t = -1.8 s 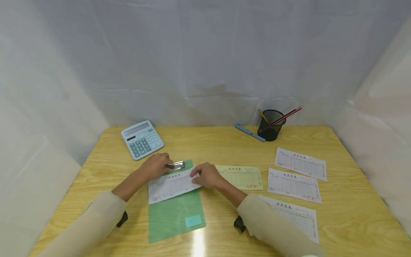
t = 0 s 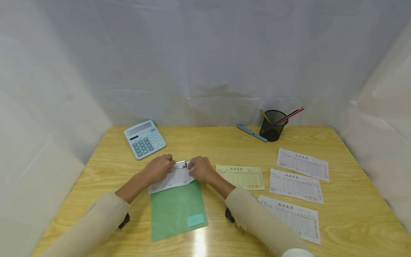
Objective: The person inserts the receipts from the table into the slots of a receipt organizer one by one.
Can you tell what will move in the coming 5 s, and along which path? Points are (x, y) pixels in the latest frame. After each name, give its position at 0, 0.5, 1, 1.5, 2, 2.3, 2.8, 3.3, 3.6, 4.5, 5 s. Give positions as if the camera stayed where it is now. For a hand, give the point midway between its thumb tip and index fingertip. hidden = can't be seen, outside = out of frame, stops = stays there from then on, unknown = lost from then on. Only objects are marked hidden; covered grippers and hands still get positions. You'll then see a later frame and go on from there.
yellow paper receipt: (240, 177) (240, 177) (240, 177) (240, 177) (239, 176) (237, 174) (231, 167) (204, 173) (188, 180) (176, 182) (173, 179)
right hand: (185, 171) (202, 169) (233, 169) (247, 178) (245, 174) (245, 170) (239, 160) (214, 164) (198, 171) (188, 176) (186, 174)

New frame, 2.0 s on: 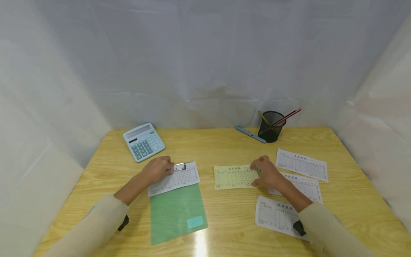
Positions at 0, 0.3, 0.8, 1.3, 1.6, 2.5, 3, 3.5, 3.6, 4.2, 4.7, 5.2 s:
yellow paper receipt: (238, 177) (236, 175) (229, 168) (202, 175) (186, 181) (175, 184) (172, 181) stops
right hand: (244, 175) (244, 172) (238, 161) (213, 165) (197, 173) (187, 178) (185, 175) (184, 174) (184, 174) (212, 166) (267, 160) (300, 166)

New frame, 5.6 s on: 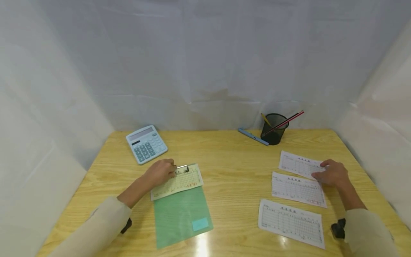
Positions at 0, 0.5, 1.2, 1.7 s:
white paper receipt: (304, 166) (304, 166) (294, 160) (252, 164)
right hand: (310, 169) (309, 170) (301, 158) (265, 156)

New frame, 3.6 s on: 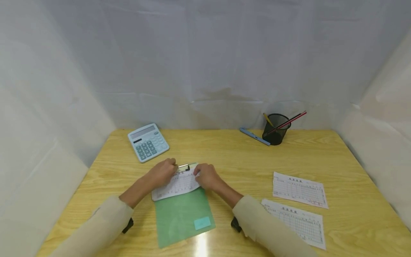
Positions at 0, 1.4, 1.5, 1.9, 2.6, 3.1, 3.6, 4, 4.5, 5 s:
white paper receipt: (300, 190) (300, 190) (300, 190) (300, 190) (300, 190) (301, 191) (296, 186) (276, 173) (232, 171) (200, 182)
right hand: (191, 175) (231, 170) (240, 169) (282, 175) (307, 185) (307, 184) (301, 180) (283, 165) (241, 163) (209, 173)

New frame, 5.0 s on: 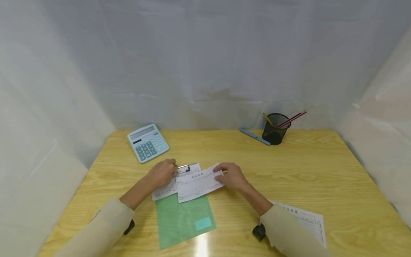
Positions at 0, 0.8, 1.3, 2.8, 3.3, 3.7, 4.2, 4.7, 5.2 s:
white paper receipt: (201, 183) (183, 185) (178, 183) stops
white paper receipt: (303, 221) (303, 221) (303, 221) (303, 221) (303, 221) (303, 221) (301, 220) (290, 201) (257, 178)
right hand: (209, 173) (193, 176) (191, 174) (258, 189) (296, 207) (306, 219) (303, 217) (288, 195) (259, 170)

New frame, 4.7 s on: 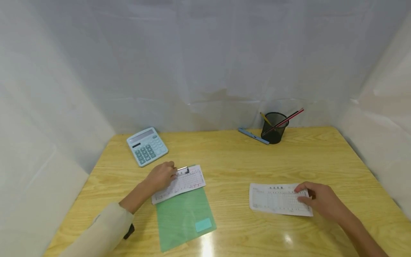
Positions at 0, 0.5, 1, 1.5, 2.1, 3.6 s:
white paper receipt: (281, 199) (250, 178) (209, 185) (186, 193) (180, 189) (180, 184)
right hand: (287, 194) (257, 170) (218, 172) (197, 178) (191, 179) (197, 169)

